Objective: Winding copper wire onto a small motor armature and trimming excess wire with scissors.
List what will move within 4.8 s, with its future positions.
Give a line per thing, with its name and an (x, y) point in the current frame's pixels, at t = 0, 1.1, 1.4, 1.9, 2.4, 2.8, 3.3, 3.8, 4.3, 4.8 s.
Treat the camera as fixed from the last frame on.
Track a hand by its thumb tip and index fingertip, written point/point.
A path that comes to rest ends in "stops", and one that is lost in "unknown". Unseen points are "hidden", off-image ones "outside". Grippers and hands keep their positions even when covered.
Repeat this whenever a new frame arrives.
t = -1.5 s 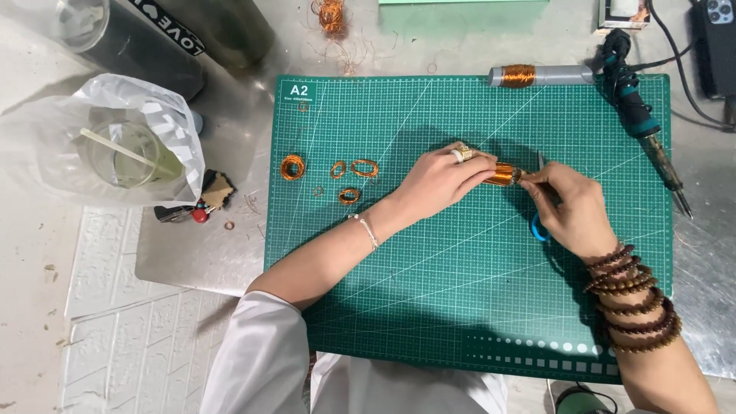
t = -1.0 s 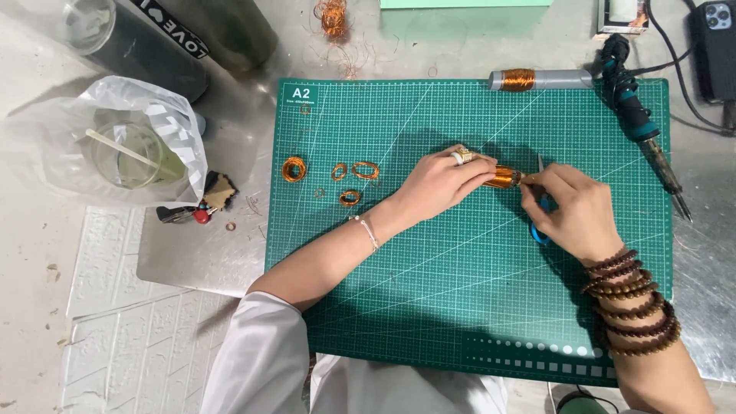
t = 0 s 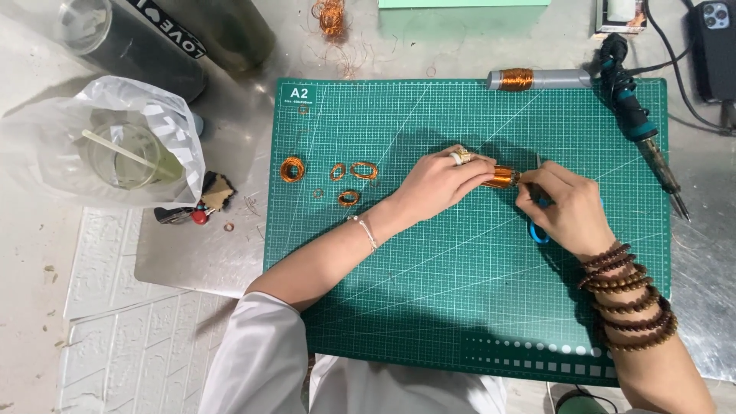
right hand: (518, 188)/(522, 183) (669, 159)/(671, 164) (520, 190)/(532, 163) (509, 178)/(511, 183) (605, 161)/(606, 170) (575, 173)/(580, 161) (547, 199)/(547, 196) (576, 197)/(574, 196) (540, 198)/(536, 193) (534, 182)/(529, 180)

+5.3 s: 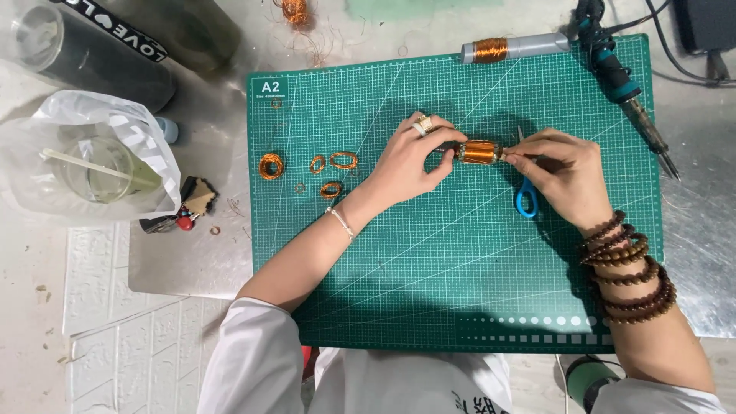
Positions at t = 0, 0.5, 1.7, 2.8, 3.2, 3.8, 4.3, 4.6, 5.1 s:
left hand: (453, 151)/(463, 139) (464, 162)/(468, 142) stops

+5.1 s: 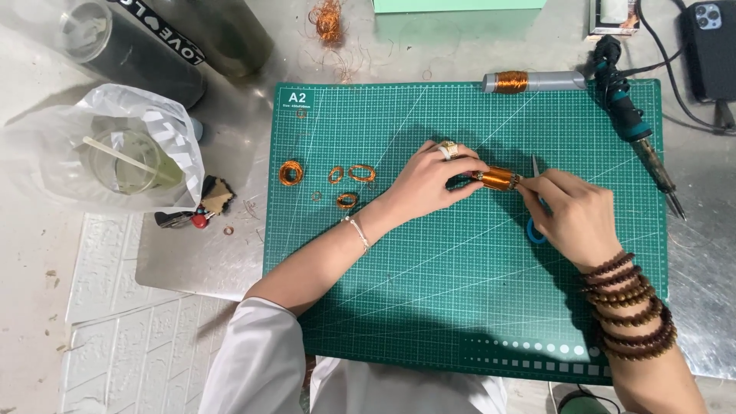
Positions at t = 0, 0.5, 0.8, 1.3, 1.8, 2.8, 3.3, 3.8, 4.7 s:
copper-wound motor armature: (498, 178) (497, 178) (495, 178) (487, 176) (488, 176) (483, 180) stops
left hand: (481, 185)/(484, 169) (479, 179)/(484, 171) (471, 170)/(468, 171) (434, 184)/(435, 189) (467, 175)/(458, 171) (439, 176)/(438, 184) (474, 177)/(473, 176) (479, 187)/(480, 195) (472, 188)/(465, 203)
right hand: (521, 186)/(527, 188) (516, 185)/(522, 182) (509, 190)/(516, 169) (511, 186)/(510, 172) (511, 186)/(510, 171) (506, 185)/(510, 179) stops

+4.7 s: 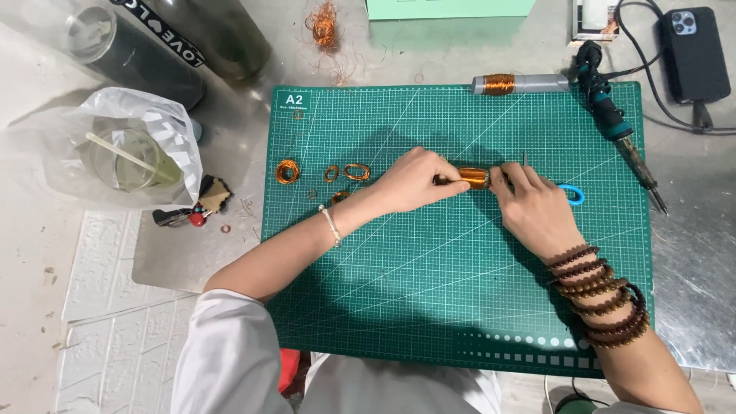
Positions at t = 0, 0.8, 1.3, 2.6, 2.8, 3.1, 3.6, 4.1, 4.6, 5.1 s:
left hand: (462, 183)/(457, 198) (451, 179)/(451, 176) (448, 180)/(447, 169) (409, 158)/(409, 163) (435, 178)/(433, 164) (437, 178)/(436, 180) (468, 200)/(468, 203) (477, 199)/(477, 201) (476, 193)/(479, 191) (472, 184)/(478, 174)
right hand: (495, 180)/(499, 179) (486, 186)/(493, 175) (485, 185)/(491, 182) (485, 188)/(488, 180) (484, 188)/(487, 180) (483, 188)/(487, 179) (483, 185)/(486, 179) (485, 185)/(487, 177) (486, 187)/(488, 168) (477, 178)/(470, 174)

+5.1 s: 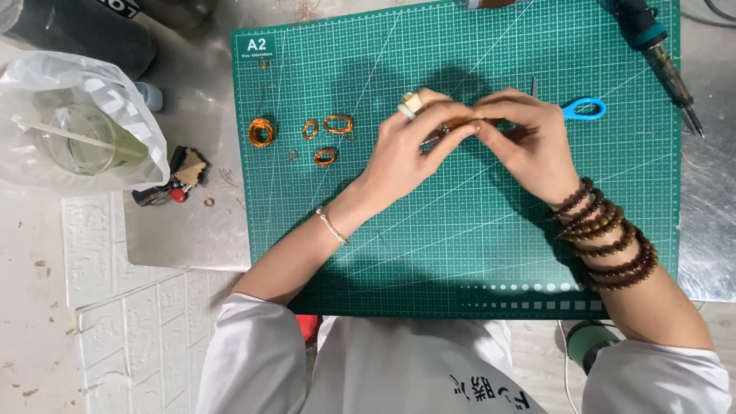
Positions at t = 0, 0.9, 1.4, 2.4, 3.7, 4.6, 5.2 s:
copper-wound motor armature: (459, 123) (463, 114) (467, 111) (469, 114) (474, 114) stops
left hand: (467, 126)/(473, 113) (454, 131)/(460, 101) (451, 133)/(457, 105) (458, 122)/(468, 107) (464, 118)/(474, 100) (460, 116)/(473, 106) (468, 117)/(473, 107)
right hand: (474, 118)/(465, 113) (494, 116)/(485, 107) (467, 128)/(462, 126) (502, 117)/(499, 123) (498, 127)/(496, 133) (507, 124)/(503, 130) (506, 119)/(504, 126)

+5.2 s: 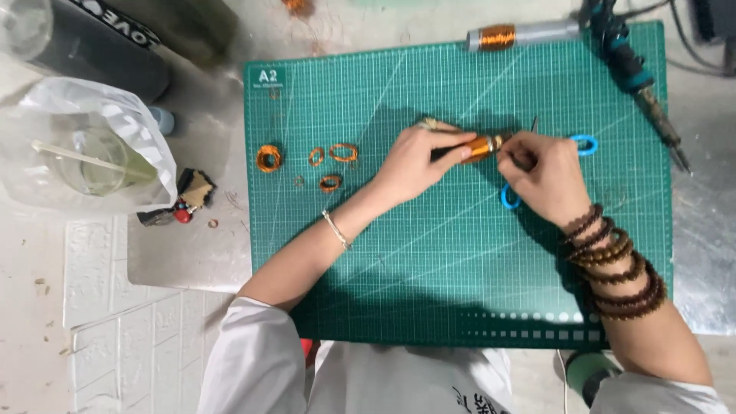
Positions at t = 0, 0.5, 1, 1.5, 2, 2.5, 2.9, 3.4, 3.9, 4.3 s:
right hand: (505, 154)/(502, 161) (507, 156)/(503, 162) (506, 155)/(502, 159) (500, 155)/(501, 152) (496, 162)/(500, 162) (505, 156)/(503, 158) (512, 152)/(515, 154) (500, 158)/(501, 152) stops

